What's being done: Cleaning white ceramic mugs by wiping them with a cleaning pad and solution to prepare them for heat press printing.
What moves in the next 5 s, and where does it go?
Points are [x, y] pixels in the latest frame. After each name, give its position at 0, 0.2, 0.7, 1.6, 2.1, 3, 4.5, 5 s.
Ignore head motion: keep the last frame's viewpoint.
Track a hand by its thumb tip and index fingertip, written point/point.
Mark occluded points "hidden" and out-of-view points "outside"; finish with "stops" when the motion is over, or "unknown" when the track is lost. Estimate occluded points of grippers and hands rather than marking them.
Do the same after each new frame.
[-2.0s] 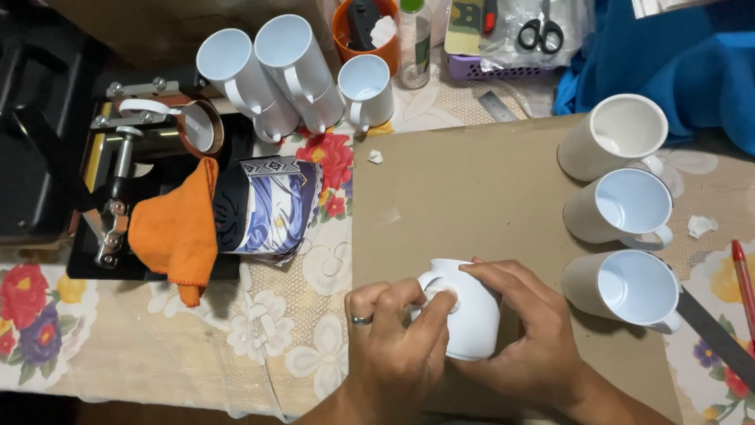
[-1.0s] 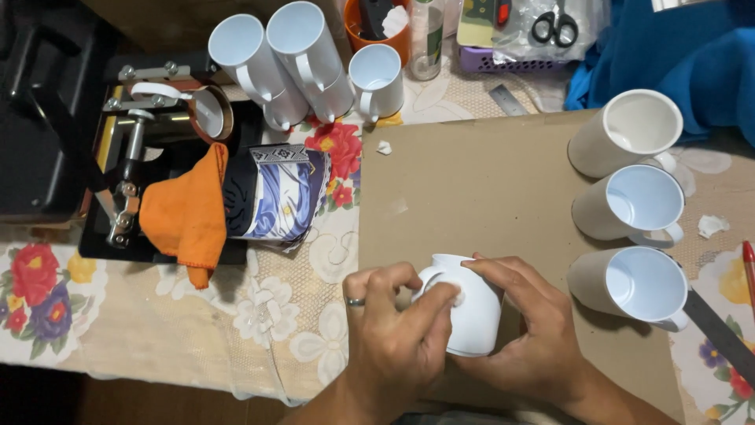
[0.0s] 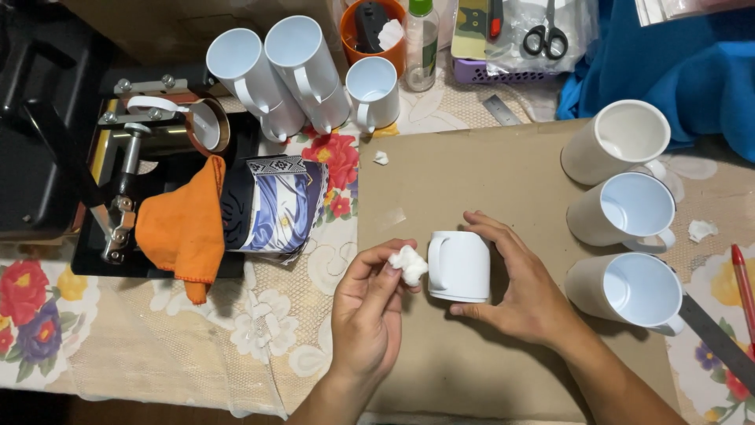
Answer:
white ceramic mug: [459, 266] [453, 262] [426, 237] stops
white cotton wad: [408, 264] [416, 262] [462, 274] [503, 244] [500, 245] [494, 252] [483, 252] [489, 259]
small white cotton scrap: [381, 157] [381, 157] [381, 157] [381, 157] [381, 157] [479, 264] hidden hidden
left hand: [393, 268]/[396, 255] [402, 264]/[406, 254] [442, 272]/[452, 266] [446, 32]/outside [437, 66]/[421, 52] [483, 268]/[487, 262] [468, 253]/[470, 254] [474, 261]/[475, 255]
right hand: [449, 316]/[465, 230] [449, 319]/[467, 223] [457, 298]/[465, 257] [498, 254]/[494, 239] [496, 253]/[502, 229] [492, 268]/[498, 257] [485, 271]/[492, 255] [485, 276]/[498, 266]

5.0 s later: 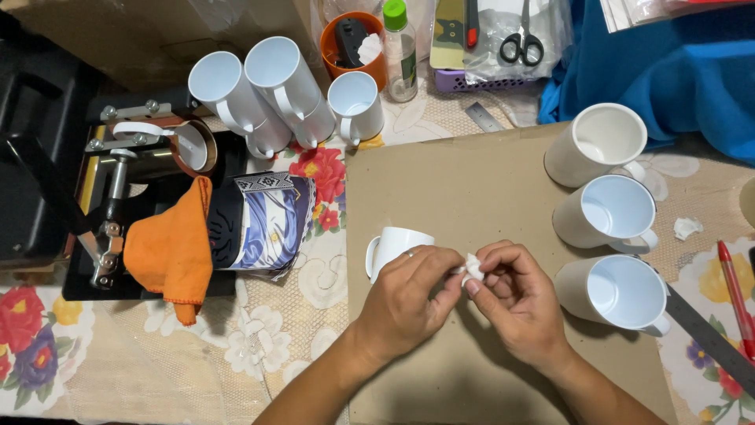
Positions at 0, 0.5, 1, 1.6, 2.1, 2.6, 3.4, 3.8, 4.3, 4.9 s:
white cotton wad: [473, 268] [468, 272] [472, 281] [475, 286] [479, 284] [487, 288] [475, 266] [490, 249] [562, 321] hidden
clear plastic bottle: [400, 63] [400, 63] [400, 63] [400, 63] [400, 63] [400, 63] [400, 63] [417, 40] [476, 350] [450, 424]
green bottle cap: [394, 13] [394, 13] [394, 13] [394, 13] [394, 13] [394, 13] [394, 13] [409, 6] [532, 354] [507, 372]
left hand: [457, 271]/[457, 266] [449, 283]/[457, 264] [461, 287]/[462, 267] [469, 294]/[467, 282] [467, 283]/[463, 284] [475, 288]/[475, 287] [402, 77]/[372, 39] [428, 47]/[396, 17] [489, 356]/[476, 297] outside/[473, 398]
right hand: [472, 285]/[483, 274] [471, 291]/[486, 261] [467, 296]/[468, 272] [477, 312]/[484, 287] [478, 301]/[510, 280] [485, 297]/[504, 290] [477, 271]/[471, 252] [496, 257]/[507, 229] [531, 345]/[527, 314] [508, 396]/[492, 396]

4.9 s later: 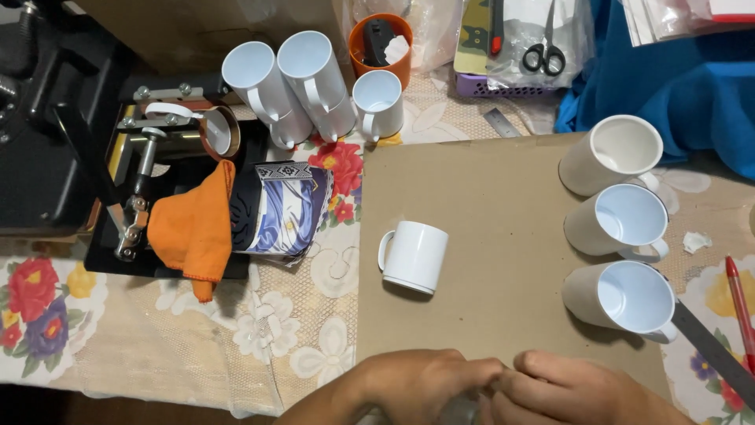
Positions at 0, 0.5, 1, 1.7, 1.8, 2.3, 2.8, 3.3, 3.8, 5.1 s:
white cotton wad: hidden hidden hidden [511, 317] [509, 319] [494, 316] [523, 334] [552, 352] hidden hidden
clear plastic bottle: [460, 411] [472, 369] [462, 386] [460, 326] [459, 326] [462, 324] [386, 288] [516, 343] [501, 335] [509, 318]
green bottle cap: [521, 361] [503, 374] [549, 404] [523, 287] stops
left hand: outside/[481, 391] [493, 402]/[507, 325] [461, 416]/[505, 366] [467, 349]/[469, 293] [465, 348]/[466, 291] [464, 331]/[464, 285] [463, 263]/[452, 236] [527, 334]/[519, 292] [518, 333]/[508, 297] [524, 326]/[510, 282]
right hand: [518, 388]/[501, 388] [495, 393]/[518, 366] outside/[522, 389] [507, 330]/[514, 295] [502, 334]/[514, 310] [497, 335]/[489, 313] [500, 283]/[495, 267] [568, 399]/[532, 345] [559, 368]/[513, 332] [569, 311]/[541, 312]

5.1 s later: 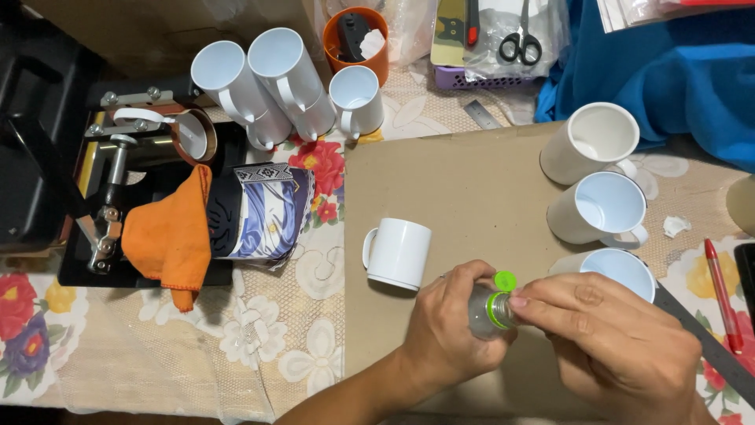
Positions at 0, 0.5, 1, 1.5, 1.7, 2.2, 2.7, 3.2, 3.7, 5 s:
white cotton wad: hidden [556, 292] [545, 286] [518, 285] [526, 289] [568, 326] [527, 339] [509, 330] [515, 330] [506, 308]
clear plastic bottle: [487, 312] [494, 305] [444, 136] [429, 82] [425, 95] stops
green bottle cap: [505, 281] [505, 281] [505, 281] [505, 281] [505, 281] [468, 163] [429, 35] [427, 49] [428, 53] [418, 50]
left hand: [506, 318]/[490, 275] [516, 331]/[490, 257] [469, 163]/[445, 97] [454, 100]/[417, 44] [456, 104]/[407, 39] [503, 284]/[504, 294] [440, 49]/[438, 30] [440, 61]/[444, 43] [419, 62]/[437, 48] [436, 51]/[420, 52]
right hand: [544, 302]/[516, 305] [531, 322]/[551, 268] [546, 299]/[532, 266] [530, 291]/[505, 272] [540, 295]/[512, 276] [580, 337]/[554, 306] [528, 348]/[512, 325] [508, 341]/[495, 319] [514, 338]/[497, 318] [519, 310]/[496, 297]

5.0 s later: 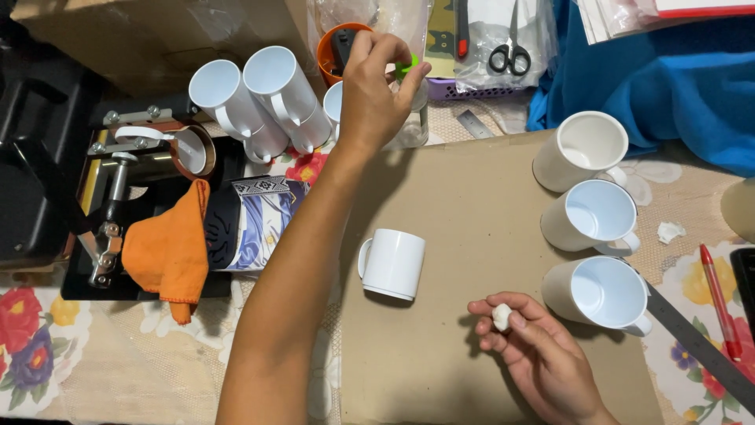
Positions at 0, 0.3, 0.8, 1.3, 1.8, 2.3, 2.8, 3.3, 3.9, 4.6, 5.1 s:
white ceramic mug: [393, 263] [393, 263] [393, 263] [393, 263] [393, 263] [393, 263] [440, 258] [450, 282] [453, 317] [451, 324] [455, 313]
white cotton wad: [501, 316] [500, 316] [499, 317] [502, 320] [496, 316] [501, 298] [513, 289] [481, 333] [481, 339] [482, 346] [483, 356]
left hand: [425, 64]/[409, 66] [395, 83]/[415, 70] [407, 76]/[398, 76] [434, 70]/[419, 42] [381, 109]/[407, 26] [377, 325]/[375, 213] [429, 297]/[422, 230] [433, 314]/[443, 252] [425, 347]/[459, 273] [421, 353]/[456, 284] [432, 346]/[450, 284]
right hand: [515, 318]/[492, 305] [513, 319]/[490, 306] [513, 318]/[489, 305] [513, 321]/[491, 307] [509, 317]/[485, 303] [510, 302]/[489, 284] [507, 297]/[502, 276] [480, 340]/[479, 314] [482, 359]/[488, 344] [474, 363]/[488, 336] [475, 381]/[487, 345]

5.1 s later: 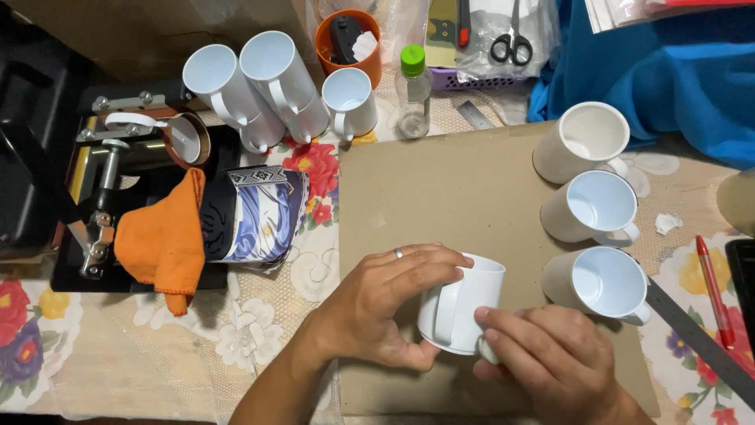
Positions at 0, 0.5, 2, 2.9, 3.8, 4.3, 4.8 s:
white ceramic mug: [462, 305] [463, 308] [441, 287] [463, 300] [468, 322] [466, 311] [468, 319]
white cotton wad: [487, 348] [492, 331] [453, 273] [465, 308] [474, 305] [487, 345] [471, 317]
left hand: [437, 338]/[456, 276] [436, 342]/[458, 276] [447, 295]/[451, 282] [435, 303]/[458, 306] [455, 311]/[465, 304] [459, 353]/[474, 339] [447, 320]/[461, 317]
right hand: [479, 373]/[492, 337] [481, 350]/[491, 325] [421, 331]/[436, 245] [440, 330]/[468, 274] [453, 340]/[467, 281] [457, 339]/[467, 277] [448, 340]/[470, 281]

